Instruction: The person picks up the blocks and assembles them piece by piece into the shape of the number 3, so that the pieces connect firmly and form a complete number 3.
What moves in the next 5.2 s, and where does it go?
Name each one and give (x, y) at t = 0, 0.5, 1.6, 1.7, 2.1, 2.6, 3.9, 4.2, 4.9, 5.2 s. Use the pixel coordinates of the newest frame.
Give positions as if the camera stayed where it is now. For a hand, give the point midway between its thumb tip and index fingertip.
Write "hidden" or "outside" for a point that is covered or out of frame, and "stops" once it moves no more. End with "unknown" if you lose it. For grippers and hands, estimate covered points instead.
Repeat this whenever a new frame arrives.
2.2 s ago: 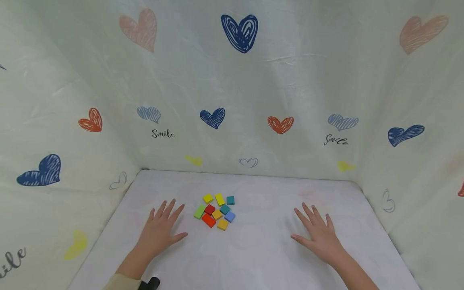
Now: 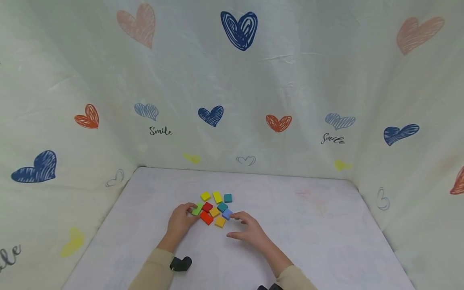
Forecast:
light green rectangular block: (197, 209) (197, 208) (202, 206) (206, 206) (224, 211) (242, 218) (252, 226) stops
left hand: (194, 215) (193, 216) (193, 213) (197, 213) (216, 217) (234, 223) (245, 230) (244, 229) (223, 220) (216, 219)
right hand: (225, 227) (222, 226) (235, 219) (238, 219) (249, 219) (257, 222) (257, 227) (257, 226) (242, 217) (234, 215)

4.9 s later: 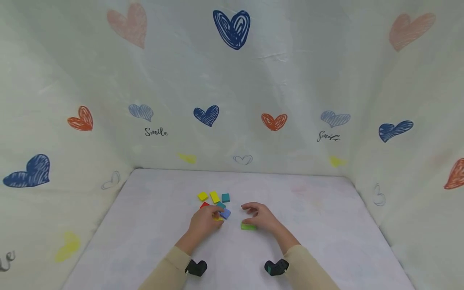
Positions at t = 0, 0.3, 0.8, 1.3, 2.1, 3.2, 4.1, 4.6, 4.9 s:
teal square block: (221, 205) (221, 205) (221, 205) (221, 205) (220, 204) (227, 203) (251, 212) (258, 217) (262, 221)
left hand: (221, 220) (213, 219) (205, 219) (202, 221) (202, 220) (212, 221) (236, 227) (241, 228) (241, 228)
right hand: (240, 216) (232, 214) (222, 211) (216, 210) (215, 208) (223, 206) (249, 215) (256, 220) (259, 224)

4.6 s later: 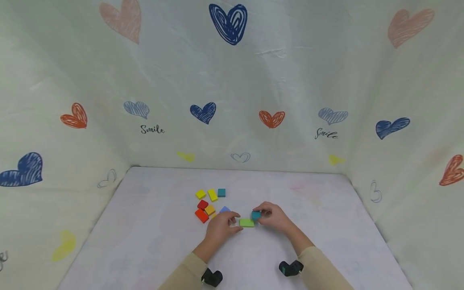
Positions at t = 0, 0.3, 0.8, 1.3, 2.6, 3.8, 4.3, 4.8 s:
left hand: (239, 226) (239, 226) (238, 227) (238, 226) (238, 226) (216, 218) (204, 219) (200, 222)
right hand: (254, 218) (256, 221) (255, 226) (257, 225) (256, 225) (239, 212) (222, 214) (213, 219)

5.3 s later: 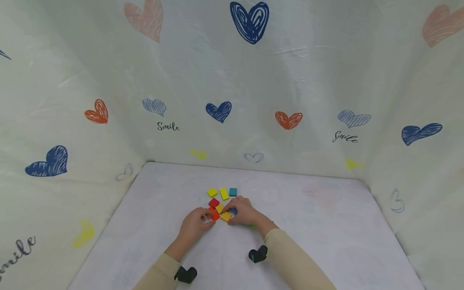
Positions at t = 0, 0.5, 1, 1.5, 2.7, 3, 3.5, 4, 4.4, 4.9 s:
orange square block: (226, 216) (226, 216) (236, 210) (253, 207) (277, 211) stops
left hand: (211, 222) (212, 223) (221, 220) (237, 221) (250, 225) stops
right hand: (222, 220) (223, 219) (233, 212) (250, 209) (275, 214) stops

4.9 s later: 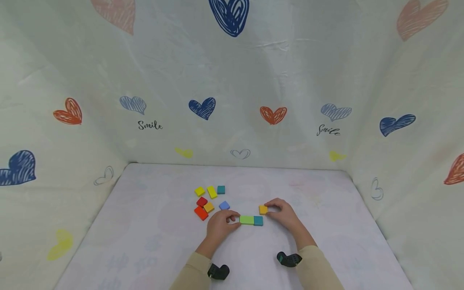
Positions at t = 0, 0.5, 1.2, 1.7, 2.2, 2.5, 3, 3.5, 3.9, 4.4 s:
left hand: (238, 223) (238, 223) (238, 223) (238, 223) (238, 223) (238, 223) (229, 217) (210, 213) (202, 213) (196, 213)
right hand: (264, 211) (264, 212) (264, 213) (264, 213) (264, 213) (264, 213) (257, 208) (230, 210) (212, 210) (203, 211)

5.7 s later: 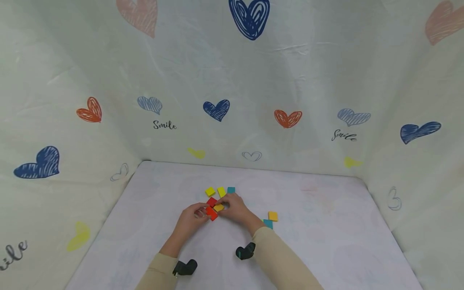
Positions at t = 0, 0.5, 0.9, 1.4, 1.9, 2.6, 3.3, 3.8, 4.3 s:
orange square block: (219, 207) (218, 207) (219, 207) (226, 207) (241, 207) (262, 214) (278, 223) (280, 230) (278, 235)
left hand: (206, 214) (207, 215) (207, 215) (214, 215) (227, 215) (241, 219) (248, 221) stops
right hand: (214, 211) (214, 211) (216, 209) (223, 208) (239, 208) (260, 217) (277, 225) (280, 232) (278, 237)

